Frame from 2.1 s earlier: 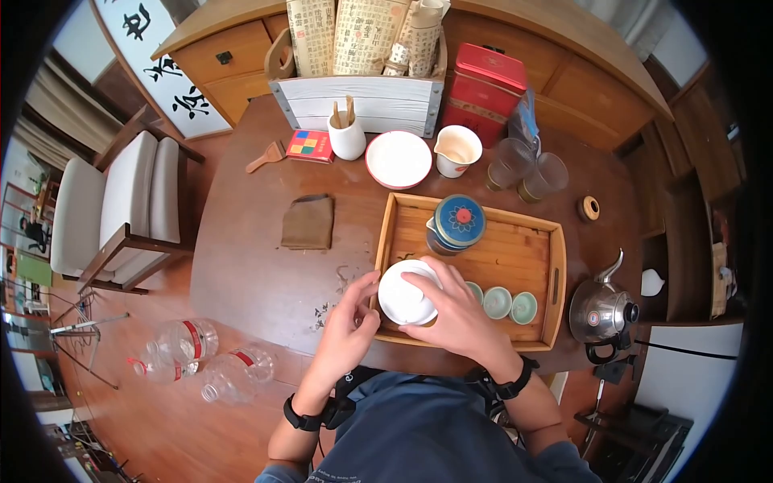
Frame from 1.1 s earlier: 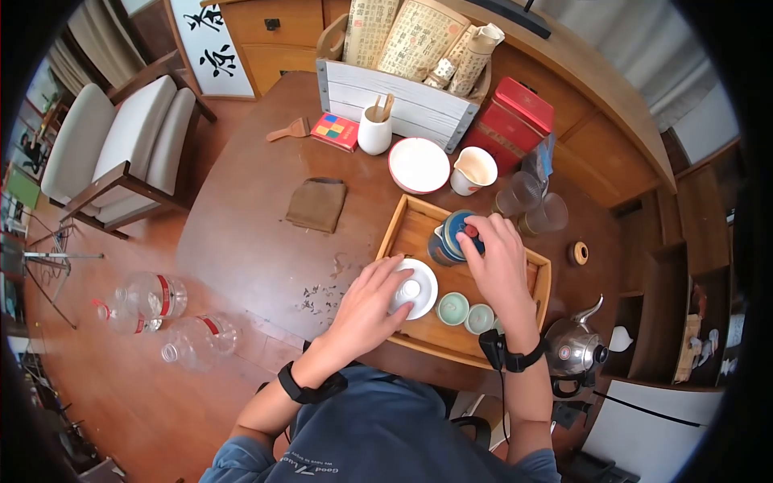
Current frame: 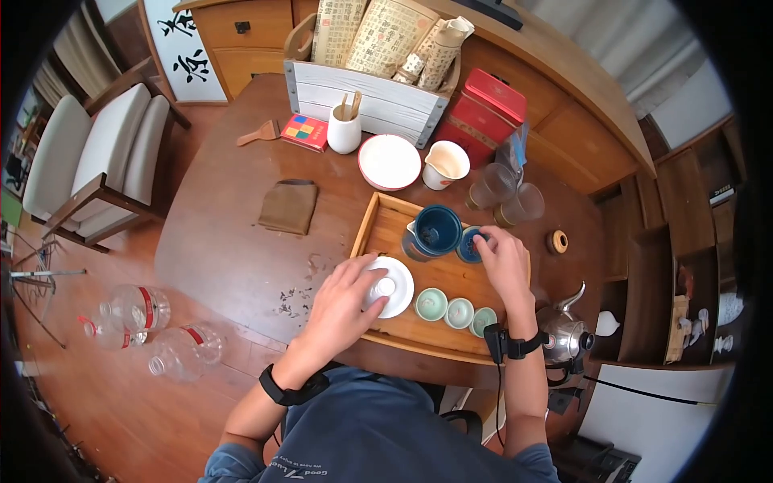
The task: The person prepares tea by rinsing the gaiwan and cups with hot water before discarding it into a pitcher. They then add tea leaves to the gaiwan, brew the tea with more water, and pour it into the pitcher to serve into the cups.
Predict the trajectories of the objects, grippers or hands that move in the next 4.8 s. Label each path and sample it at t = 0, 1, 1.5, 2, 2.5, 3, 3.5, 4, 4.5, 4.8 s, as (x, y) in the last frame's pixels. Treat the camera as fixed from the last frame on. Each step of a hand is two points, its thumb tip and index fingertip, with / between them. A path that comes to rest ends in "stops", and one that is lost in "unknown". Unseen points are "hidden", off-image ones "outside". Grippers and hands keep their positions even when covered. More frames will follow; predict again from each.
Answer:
white lidded gaiwan: (385, 286) (385, 286) (385, 286) (385, 286) (382, 287) (382, 286) (416, 290) (474, 257) (473, 243) (473, 240)
dark blue tea strainer cup: (437, 228) (458, 216) (517, 242) (502, 269) stops
left hand: (383, 300)/(383, 273) (381, 300)/(383, 272) (382, 300)/(383, 272) (371, 304)/(367, 266) (361, 318)/(356, 279) (366, 318)/(363, 281) (386, 323)/(387, 274) (446, 312)/(447, 252) (451, 303)/(446, 245) (455, 306)/(449, 246)
right hand: (475, 240)/(484, 233) (448, 243)/(460, 184) (507, 260)/(528, 214) (493, 285)/(514, 246) (375, 322)/(387, 273) (375, 317)/(384, 276) (405, 329)/(421, 277) (463, 295)/(476, 244) (466, 278)/(474, 229) (470, 276)/(472, 228)

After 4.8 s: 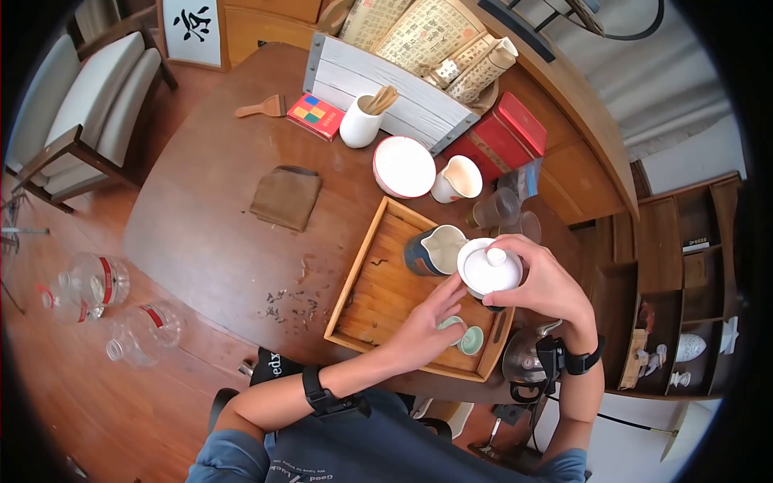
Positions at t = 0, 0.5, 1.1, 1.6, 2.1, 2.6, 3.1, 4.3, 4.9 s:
white lidded gaiwan: (489, 267) (490, 266) (511, 260) (515, 256) (511, 264) (387, 303) stops
dark blue tea strainer cup: (495, 294) (495, 294) (495, 294) (495, 294) (495, 294) (495, 294) (495, 294) (459, 250) (447, 247)
left hand: (463, 328)/(460, 267) (469, 333)/(464, 270) (496, 342)/(485, 271) (501, 344)/(489, 272) (477, 341)/(475, 268) (370, 328)/(357, 275) (365, 330)/(355, 277) stops
right hand: (485, 302)/(490, 254) (491, 302)/(489, 253) (517, 301)/(509, 245) (524, 298)/(512, 243) (510, 313)/(510, 250) (380, 338)/(398, 291) (384, 333)/(406, 291) (448, 277)/(466, 222) (432, 274)/(454, 223)

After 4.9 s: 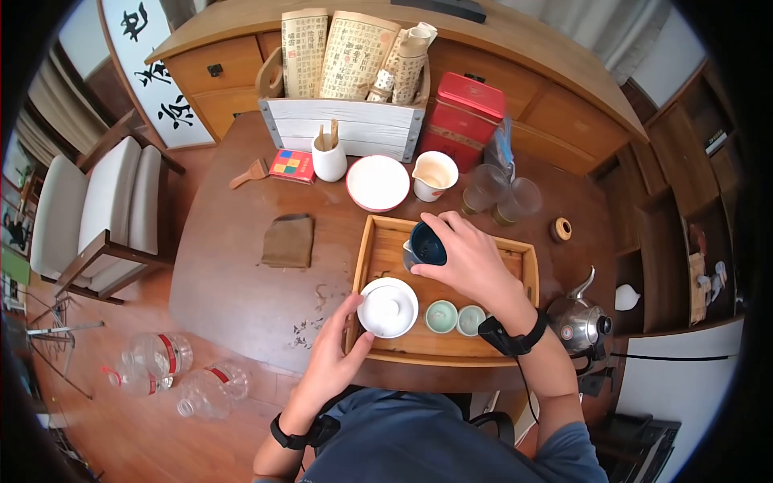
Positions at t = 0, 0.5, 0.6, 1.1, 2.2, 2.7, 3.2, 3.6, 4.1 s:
blue lid with red knob: (475, 251) (475, 251) (475, 251) (475, 251) (478, 228) (431, 243) stops
left hand: (368, 336)/(354, 292) (368, 335)/(355, 291) (368, 335)/(355, 291) (365, 332)/(356, 292) (367, 330)/(358, 294) (368, 332)/(358, 297) (379, 326)/(367, 290) (390, 322)/(388, 293) (389, 321)/(388, 298)
right hand: (420, 272)/(427, 218) (425, 277)/(427, 223) (425, 276)/(427, 222) (486, 232)/(493, 215) (479, 235)/(485, 227) (436, 250)/(440, 238) (421, 274)/(425, 226) (431, 274)/(441, 221) (425, 272)/(426, 220)

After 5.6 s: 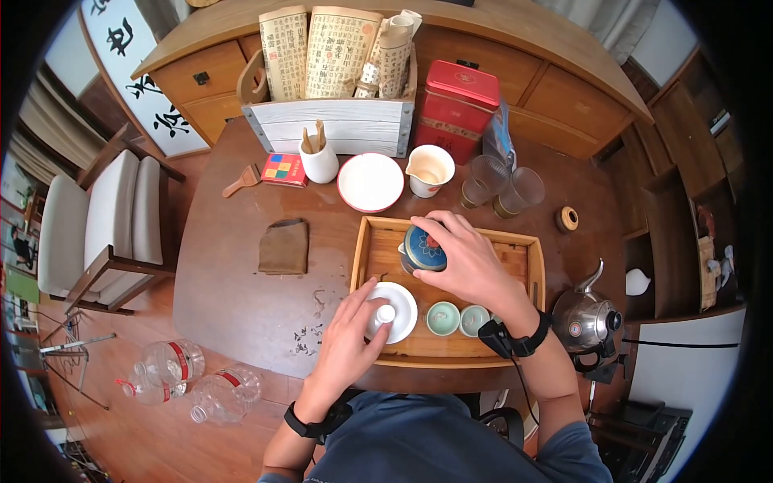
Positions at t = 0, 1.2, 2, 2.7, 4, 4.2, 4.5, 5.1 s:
right hand: (421, 273)/(419, 221) (420, 272)/(419, 222) (419, 271)/(418, 221) (419, 272)/(420, 221) (428, 253)/(434, 235) (427, 254)/(434, 240) stops

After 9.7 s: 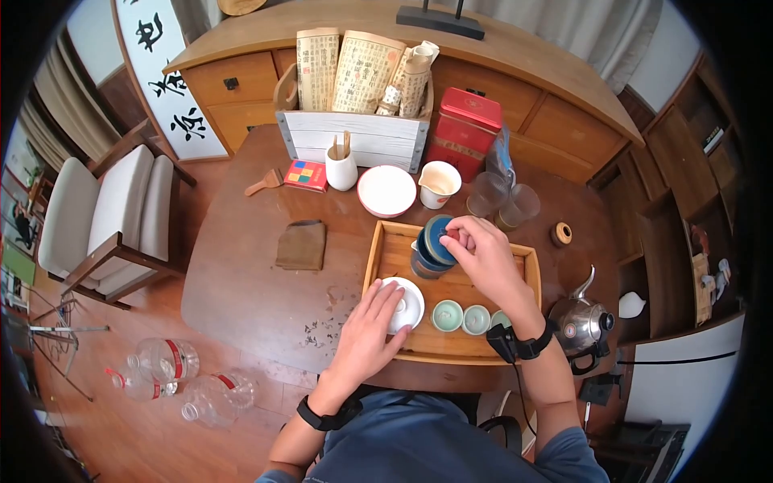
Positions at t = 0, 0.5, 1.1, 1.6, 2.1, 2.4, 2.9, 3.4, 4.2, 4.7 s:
blue lid with red knob: (442, 239) (486, 262) (491, 255) stops
dark blue tea strainer cup: (428, 250) (428, 250) (428, 250) (428, 250) (439, 244) (439, 245) (442, 244) (456, 231) (440, 245) (440, 245)
right hand: (444, 244)/(451, 234) (486, 263)/(495, 259) (490, 260)/(500, 254) (436, 276)/(453, 221) (424, 275)/(444, 225) (424, 274)/(442, 228) (426, 272)/(446, 223) (437, 258)/(457, 209) (426, 273)/(451, 221) (439, 270)/(465, 220)

